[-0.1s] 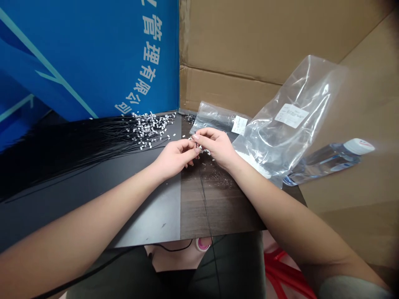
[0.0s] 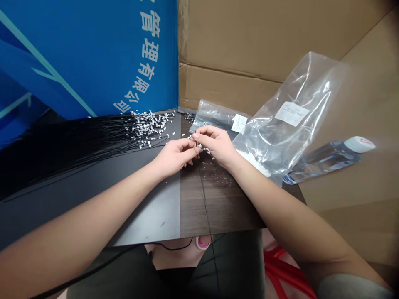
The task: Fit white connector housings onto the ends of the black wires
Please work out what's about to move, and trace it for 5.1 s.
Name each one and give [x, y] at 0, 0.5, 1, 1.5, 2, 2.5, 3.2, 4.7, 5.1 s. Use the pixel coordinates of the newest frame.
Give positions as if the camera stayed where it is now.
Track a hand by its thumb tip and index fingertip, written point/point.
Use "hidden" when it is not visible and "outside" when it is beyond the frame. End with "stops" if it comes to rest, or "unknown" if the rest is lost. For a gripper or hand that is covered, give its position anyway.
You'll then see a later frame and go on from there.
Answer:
thin black wire: [207, 212] [213, 200] [214, 199] [214, 201] [213, 202] [213, 205] [213, 204] [214, 208] [214, 209]
small white connector housing: hidden hidden hidden hidden [190, 128] [190, 135] [189, 136] [191, 139] [190, 140]
left hand: [203, 150]/[197, 156] [191, 143]/[191, 145] [200, 144]/[199, 143] [197, 143]/[195, 145] [189, 129]/[188, 126] [190, 136]/[185, 134] [192, 139]/[186, 135] [193, 142]/[189, 143] [193, 144]/[189, 147]
right hand: [192, 136]/[196, 139] [212, 123]/[214, 126] [211, 122]/[214, 125] [208, 124]/[211, 127] [209, 124]/[211, 127] [194, 139]/[196, 141] [195, 138]/[196, 141] [190, 140]/[195, 142] [190, 140]/[194, 142]

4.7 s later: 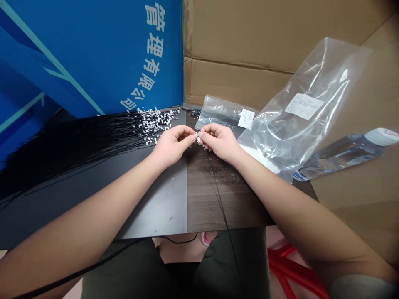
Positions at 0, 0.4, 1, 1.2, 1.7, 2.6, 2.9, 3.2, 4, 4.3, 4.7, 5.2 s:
thin black wire: [221, 203] [221, 205] [219, 204] [219, 204] [220, 204] [225, 201] [226, 195] [233, 196] [224, 201] stops
small white connector housing: [196, 135] [196, 135] [195, 138] [195, 138] [194, 136] [190, 130] [190, 131] [190, 130] [190, 130] [191, 131] [193, 132] [195, 134]
left hand: [199, 137]/[195, 139] [198, 139]/[194, 142] [197, 143]/[194, 145] [197, 141]/[193, 143] [196, 141]/[193, 142] [190, 134]/[188, 134] [190, 134]/[188, 135] [190, 135]/[189, 135] [190, 133]/[188, 135] [190, 134]/[190, 135] [192, 136]/[191, 137] [193, 138]/[193, 138]
right hand: [195, 135]/[201, 137] [196, 136]/[200, 138] [195, 139]/[199, 142] [195, 139]/[200, 141] [193, 137]/[199, 140] [199, 137]/[201, 136] [197, 138]/[199, 136] [196, 145]/[193, 142] [194, 144]/[197, 143] stops

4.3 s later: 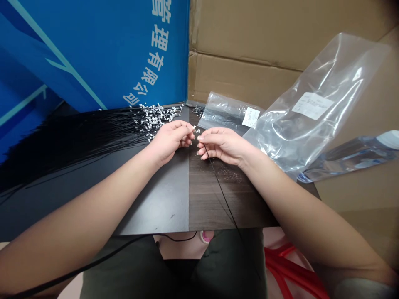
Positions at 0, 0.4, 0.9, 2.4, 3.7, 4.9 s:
thin black wire: [226, 202] [226, 201] [227, 203] [244, 199] [250, 198] [248, 201]

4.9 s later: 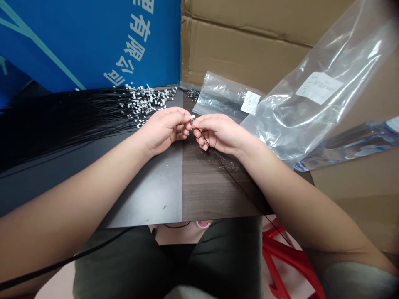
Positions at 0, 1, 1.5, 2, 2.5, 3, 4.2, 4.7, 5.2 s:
thin black wire: [244, 191] [244, 192] [243, 190] [243, 190] [243, 190] [243, 189] [222, 195] [184, 196] [183, 196]
small white connector housing: [193, 117] [193, 117] [192, 116] [193, 117] [193, 118] [192, 118] [190, 125] [195, 122] [196, 119]
left hand: [191, 122]/[189, 121] [191, 121]/[189, 120] [192, 122]/[189, 120] [191, 121]/[189, 120] [191, 122]/[189, 120] [190, 122]/[188, 121] [187, 128]/[186, 129] [194, 124]/[190, 129] [194, 128]/[191, 131]
right hand: [190, 127]/[194, 129] [190, 126]/[194, 128] [191, 126]/[194, 128] [190, 126]/[197, 127] [190, 126]/[198, 126] [190, 124]/[195, 126] [195, 128]/[194, 130] [199, 123]/[199, 125] [200, 119]/[196, 123]

